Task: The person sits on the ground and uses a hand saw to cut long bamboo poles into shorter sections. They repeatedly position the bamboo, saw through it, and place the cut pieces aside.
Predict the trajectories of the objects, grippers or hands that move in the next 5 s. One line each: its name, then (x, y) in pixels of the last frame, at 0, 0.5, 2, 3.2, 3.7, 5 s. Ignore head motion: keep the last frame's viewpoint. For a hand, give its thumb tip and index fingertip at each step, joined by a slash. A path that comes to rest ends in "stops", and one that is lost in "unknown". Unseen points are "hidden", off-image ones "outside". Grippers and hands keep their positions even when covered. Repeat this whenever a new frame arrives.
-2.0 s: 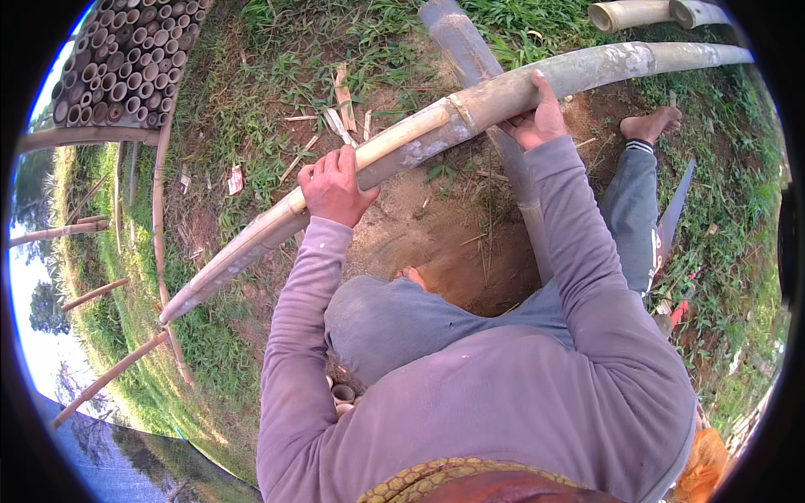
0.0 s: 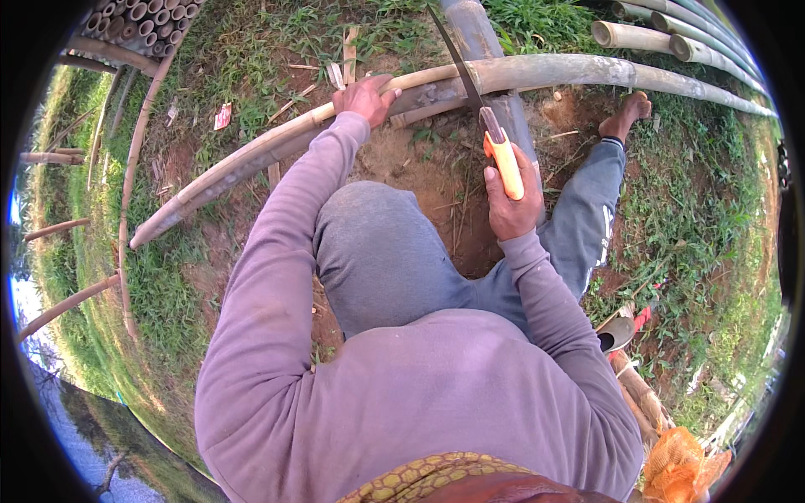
hand saw with orange handle: (485, 119) (488, 118) (474, 87) (499, 177) (502, 179) (477, 63)
long gray bamboo pole: (459, 83) (458, 82) (432, 84) (452, 78) stops
thin bamboo measuring stick: (283, 133) (281, 130) (278, 230) stops
left hand: (398, 90)/(386, 77) (398, 89)/(386, 76) (346, 182)/(338, 151) (301, 154)/(290, 127) (299, 153)/(293, 124) (304, 145)/(299, 116)
right hand: (491, 170)/(512, 144) (493, 163)/(512, 141) (483, 126)/(497, 105) (507, 217)/(521, 191) (514, 230)/(533, 200) (495, 93)/(500, 80)

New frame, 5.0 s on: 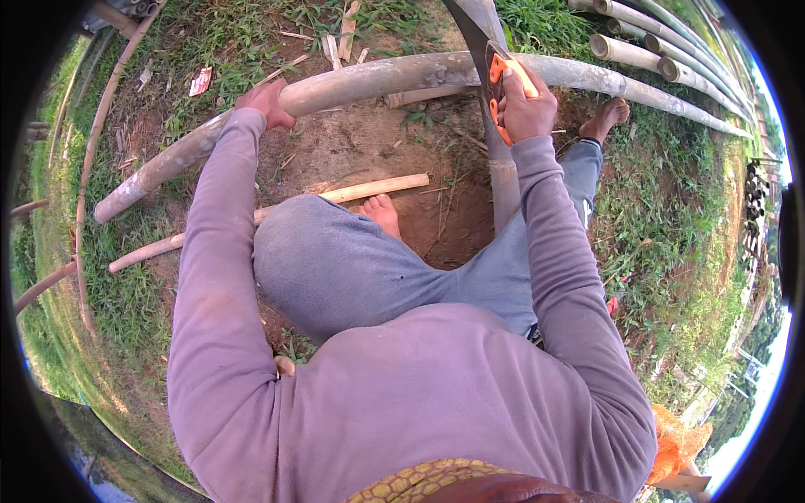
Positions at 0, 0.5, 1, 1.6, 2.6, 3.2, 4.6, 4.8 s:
hand saw with orange handle: (491, 57) (493, 69) (493, 80) (491, 51) (493, 59) (484, 56) (498, 118) (488, 69)
left hand: (287, 123)/(282, 92) (285, 126)/(280, 95) (285, 126)/(281, 94) (286, 123)/(282, 96) (315, 116)/(309, 81) stops
right hand: (505, 87)/(508, 76) (506, 105)/(511, 91) (516, 122)/(522, 106) (503, 94)/(507, 82) (510, 75)/(516, 78) (508, 87)/(514, 93) (520, 160)/(523, 158) (503, 108)/(508, 110)

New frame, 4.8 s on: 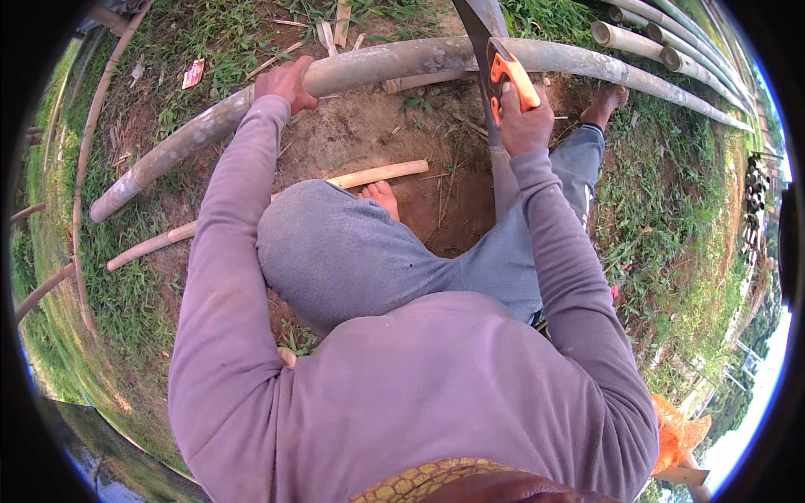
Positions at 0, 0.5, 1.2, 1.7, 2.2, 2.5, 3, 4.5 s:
hand saw with orange handle: (491, 53) (492, 39) (514, 144) (507, 126) (502, 114) (492, 44) (492, 54) (506, 127)
right hand: (506, 93)/(511, 95) (505, 77)/(509, 81) (531, 200)/(535, 193) (524, 184)/(527, 180) (518, 167)/(521, 166) (507, 91)/(510, 96) (508, 92)/(508, 96) (520, 170)/(522, 170)

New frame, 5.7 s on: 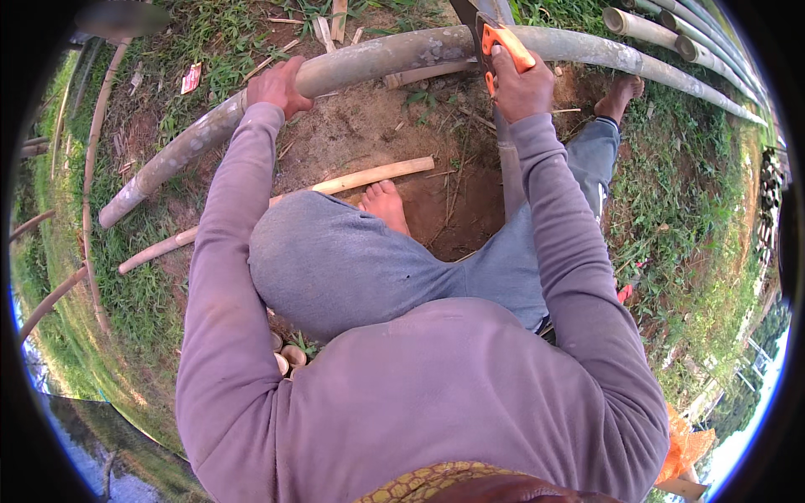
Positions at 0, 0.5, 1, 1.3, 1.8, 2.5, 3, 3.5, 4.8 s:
hand saw with orange handle: (484, 31) (484, 33) (490, 38) (518, 160) (518, 148) (503, 110) (511, 141) (517, 156) (483, 39)
right hand: (496, 66)/(501, 71) (502, 69)/(506, 73) (505, 90)/(507, 93) (527, 210)/(531, 203) (530, 200)/(534, 196) (518, 157)/(521, 157) (522, 189)/(524, 188) (526, 206)/(527, 202) (488, 68)/(493, 76)

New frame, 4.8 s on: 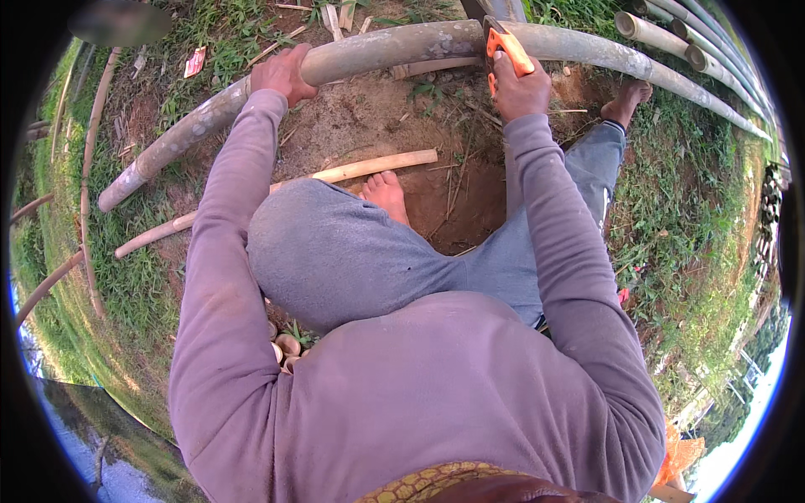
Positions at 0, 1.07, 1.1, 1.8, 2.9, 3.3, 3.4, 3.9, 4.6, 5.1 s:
hand saw with orange handle: (494, 35) (493, 51) (497, 69) (521, 167) (520, 164) (508, 129) (517, 167) (512, 158) (492, 89) (492, 94)
right hand: (498, 64)/(502, 73) (502, 95)/(504, 103) (506, 113)/(508, 120) (526, 214)/(529, 212) (523, 210)/(527, 205) (515, 178)/(520, 174) (523, 211)/(528, 205) (516, 203)/(522, 201) (498, 129)/(504, 133) (500, 134)/(505, 137)

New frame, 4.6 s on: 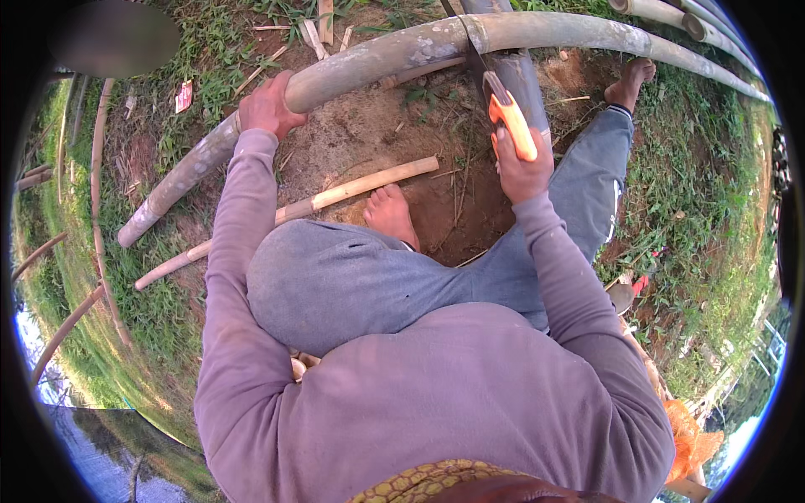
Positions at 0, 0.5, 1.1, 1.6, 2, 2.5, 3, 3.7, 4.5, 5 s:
hand saw with orange handle: (491, 86) (491, 91) (472, 68) (464, 111) (464, 111) (464, 111) (464, 111) (464, 111) (457, 117) (440, 134)
long gray bamboo pole: (448, 35) (450, 36) (589, 38) (589, 38) (589, 38) (589, 38) (589, 38) (589, 38) (589, 38) (628, 39)
short mottled gray bamboo section: hidden hidden (285, 104) (230, 202) (229, 270) (234, 362) (221, 404) (222, 395) (222, 386) hidden
left hand: (302, 114)/(292, 75) (302, 115)/(291, 77) (301, 120)/(294, 79) (307, 182)/(265, 151) (221, 215)/(232, 198) (215, 316)/(228, 306) (250, 259)/(206, 247) (230, 334)/(214, 335) (234, 262)/(216, 266) (449, 76)/(455, 21)
right hand: (498, 131)/(505, 135) (500, 137)/(506, 139) (482, 115)/(492, 120) (476, 114)/(465, 112) (501, 157)/(482, 143) (328, 93)/(329, 106) (213, 209)/(217, 188) (496, 148)/(498, 131) (470, 175)/(478, 155) (458, 190)/(462, 171)

